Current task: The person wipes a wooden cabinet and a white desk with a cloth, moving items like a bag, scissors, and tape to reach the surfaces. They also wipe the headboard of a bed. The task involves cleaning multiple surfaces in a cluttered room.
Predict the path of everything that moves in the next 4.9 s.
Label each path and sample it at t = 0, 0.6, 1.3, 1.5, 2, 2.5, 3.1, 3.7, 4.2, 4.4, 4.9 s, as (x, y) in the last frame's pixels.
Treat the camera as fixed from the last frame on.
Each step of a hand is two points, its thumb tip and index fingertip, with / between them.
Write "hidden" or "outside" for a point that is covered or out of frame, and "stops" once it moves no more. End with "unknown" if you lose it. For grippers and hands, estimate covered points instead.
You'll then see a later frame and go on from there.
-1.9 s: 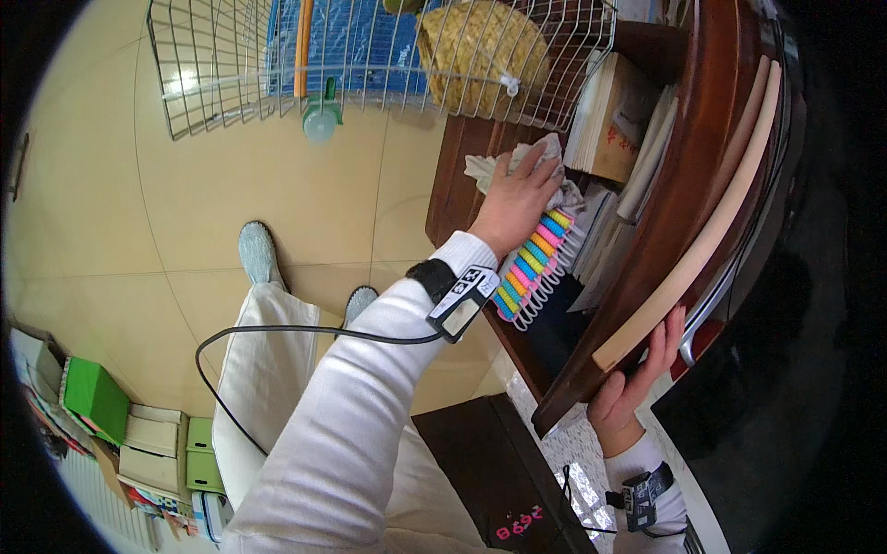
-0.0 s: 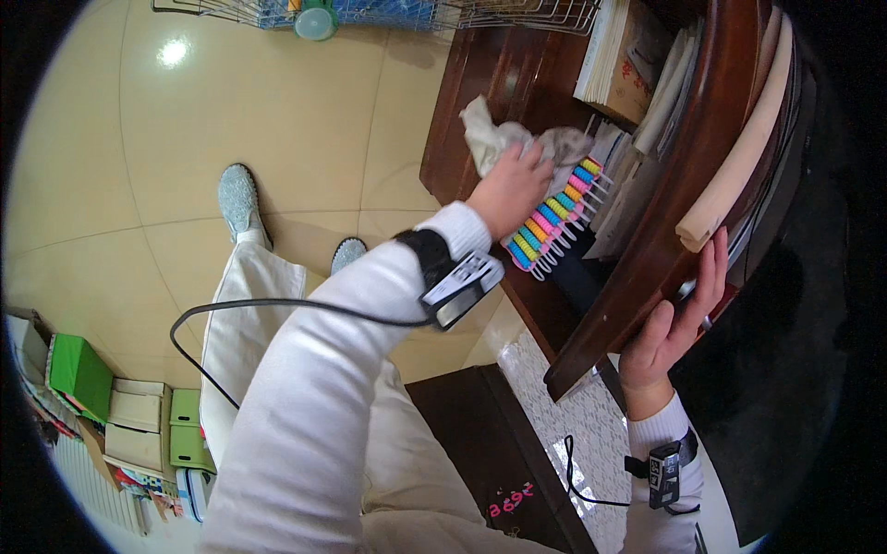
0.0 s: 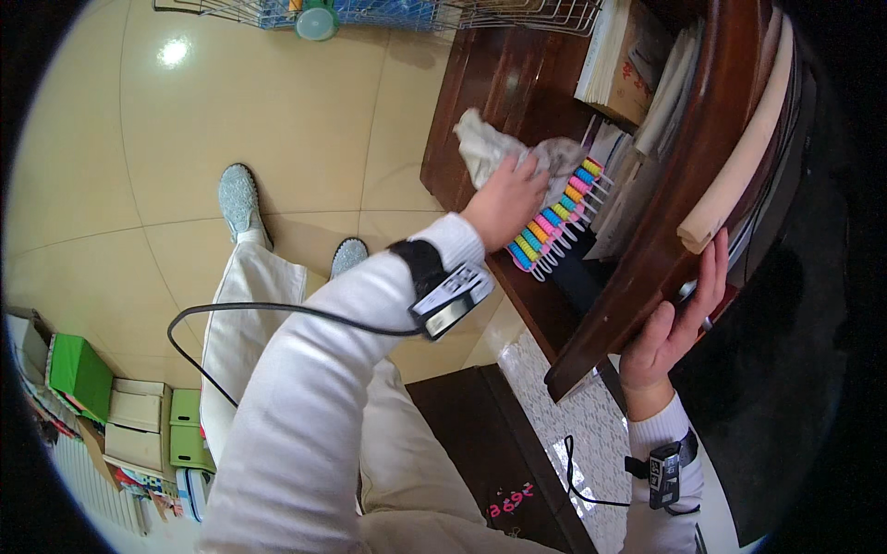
white cleaning cloth: (513, 150) (532, 142) (513, 167) (522, 149) (460, 276) (655, 364) (538, 380) (263, 344) (258, 295) (293, 286) (312, 305)
wooden stick: (759, 138) (759, 138) (759, 138) (759, 138) (759, 138) (759, 138) (759, 138) (717, 259) (701, 261) (632, 338) (640, 334)
left hand: (527, 205)/(534, 189) (561, 179)/(568, 166) (547, 201)/(561, 174) (532, 198)/(540, 186) (443, 291)/(456, 272) (608, 422)/(636, 392) (528, 416)/(553, 400) (266, 374)/(263, 334) (251, 341)/(249, 301) (276, 339)/(276, 299) (299, 348)/(294, 310)

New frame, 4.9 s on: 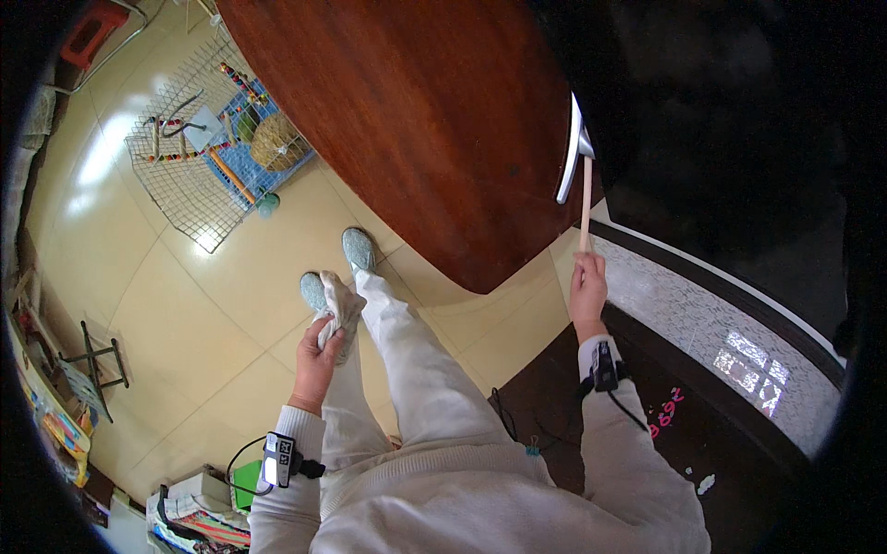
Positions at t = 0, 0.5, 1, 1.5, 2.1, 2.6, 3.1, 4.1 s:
white cleaning cloth: (338, 313) (336, 305) (341, 291) (362, 282) (314, 263) (313, 170) (356, 109) (312, 64)
wooden stick: (586, 202) (584, 184) (588, 174) (588, 174) hidden hidden hidden hidden
wire birdcage with blue base: (222, 141) (222, 141) (222, 141) (222, 141) (214, 124) (139, 162) (118, 169) (121, 167)
left hand: (340, 333)/(335, 320) (340, 330)/(337, 318) (347, 309)/(339, 295) (237, 260)/(223, 235) (189, 129)/(185, 147) (70, 170)/(72, 180) (32, 214)/(35, 202) (247, 238)/(248, 225)
right hand: (579, 266)/(578, 254) (577, 228)/(588, 213) (464, 297)/(456, 285) (379, 272)/(376, 251) (336, 256)/(337, 231) (321, 165)/(338, 147) (371, 93)/(405, 90) (326, 84)/(311, 56)

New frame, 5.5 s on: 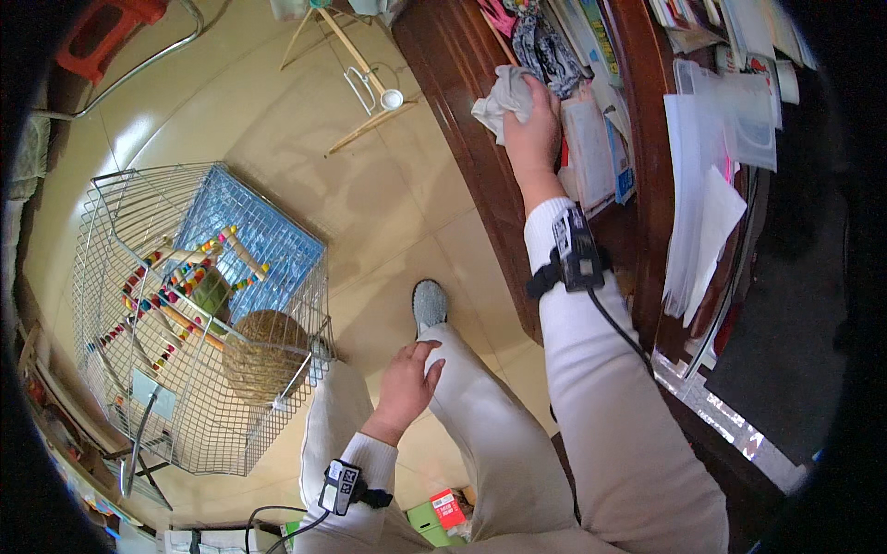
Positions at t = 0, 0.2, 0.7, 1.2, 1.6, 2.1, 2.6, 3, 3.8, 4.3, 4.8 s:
white cleaning cloth: (504, 102) (512, 97) (505, 63) (471, 121) (426, 59) (448, 244) (432, 290) (428, 300) (461, 158) (435, 41) (424, 44)
left hand: (440, 365)/(436, 348) (440, 362)/(434, 346) (436, 349)/(429, 332) (435, 351)/(427, 334) (427, 358)/(419, 333) (364, 314)/(318, 289) (416, 281)/(430, 266) (398, 273)/(422, 270) (398, 262)/(409, 252) (425, 263)/(429, 257) (423, 256)/(429, 249)
right hand: (508, 112)/(524, 77) (520, 113)/(546, 71) (522, 72)/(541, 43) (459, 121)/(445, 106) (446, 79)/(439, 69) (466, 251)/(459, 226) (479, 275)/(479, 226) (440, 307)/(419, 261) (458, 162)/(478, 122) (445, 47)/(427, 32) (439, 55)/(432, 48)

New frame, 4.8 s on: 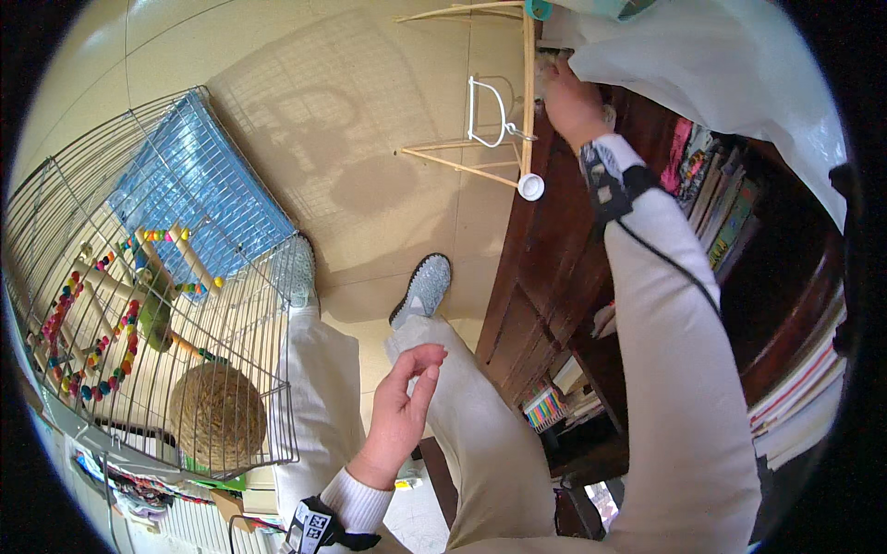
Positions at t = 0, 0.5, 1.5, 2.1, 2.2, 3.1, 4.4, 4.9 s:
white cleaning cloth: (546, 69) (540, 87) (529, 178) (521, 266) (560, 230) (522, 296) (526, 328) (523, 300)
right hand: (554, 94)/(550, 79) (545, 86)/(534, 72) (524, 198)/(524, 184) (513, 287)/(512, 275) (550, 258)/(550, 239) (519, 320)/(522, 308) (521, 353)/(522, 339) (521, 324)/(523, 311)

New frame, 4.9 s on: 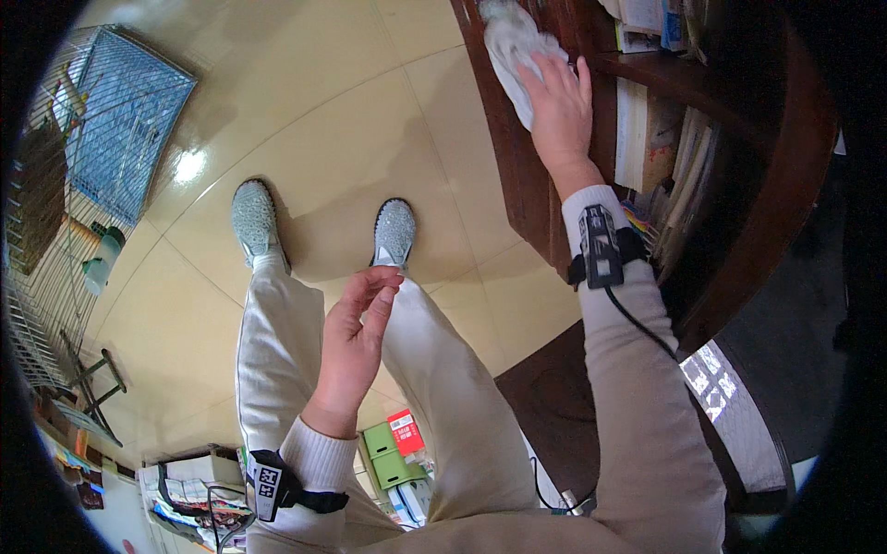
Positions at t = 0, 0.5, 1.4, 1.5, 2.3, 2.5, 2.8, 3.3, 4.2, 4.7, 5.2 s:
white cleaning cloth: (518, 55) (513, 157) (479, 103) (483, 122) (489, 140) (501, 186) (486, 147) (478, 120) (496, 196) (477, 223) (527, 227)
left hand: (389, 290)/(394, 275) (383, 319)/(389, 307) (389, 327)/(393, 312) (388, 329)/(392, 314) (388, 331)/(393, 319) (387, 331)/(392, 319) (393, 332)/(399, 321) (404, 332)/(406, 318) (401, 328)/(404, 316) (401, 330)/(403, 321) (399, 335)/(403, 324)
right hand: (536, 92)/(529, 74) (518, 164)/(517, 156) (494, 117)/(490, 97) (497, 140)/(494, 122) (506, 148)/(505, 138) (507, 183)/(509, 167) (496, 156)/(510, 151) (499, 107)/(489, 115) (515, 192)/(502, 185) (497, 208)/(505, 199) (531, 252)/(529, 243)

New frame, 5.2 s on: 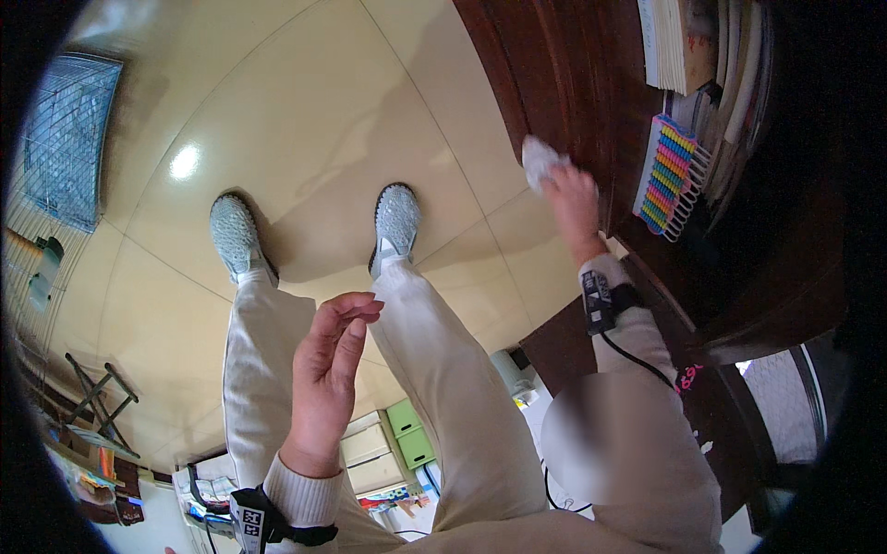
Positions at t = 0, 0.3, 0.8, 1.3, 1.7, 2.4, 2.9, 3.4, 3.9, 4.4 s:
white cleaning cloth: (542, 163) (535, 236) (498, 122) (510, 165) (508, 181) (554, 198) (593, 70) (599, 71) (596, 30) outside
left hand: (363, 320)/(374, 302) (364, 324)/(374, 306) (367, 325)/(374, 307) (363, 330)/(372, 315) (361, 331)/(367, 311) (368, 315)/(377, 300) (373, 313)/(383, 298) (379, 307)/(388, 291) (381, 301)/(389, 287) (362, 288)/(373, 271)
right hand: (550, 194)/(546, 182) (552, 232)/(555, 220) (524, 126)/(517, 115) (521, 156)/(507, 148) (526, 162)/(515, 154) (576, 188)/(564, 177) (581, 107)/(623, 74) (588, 97)/(626, 62) (605, 52)/outside outside

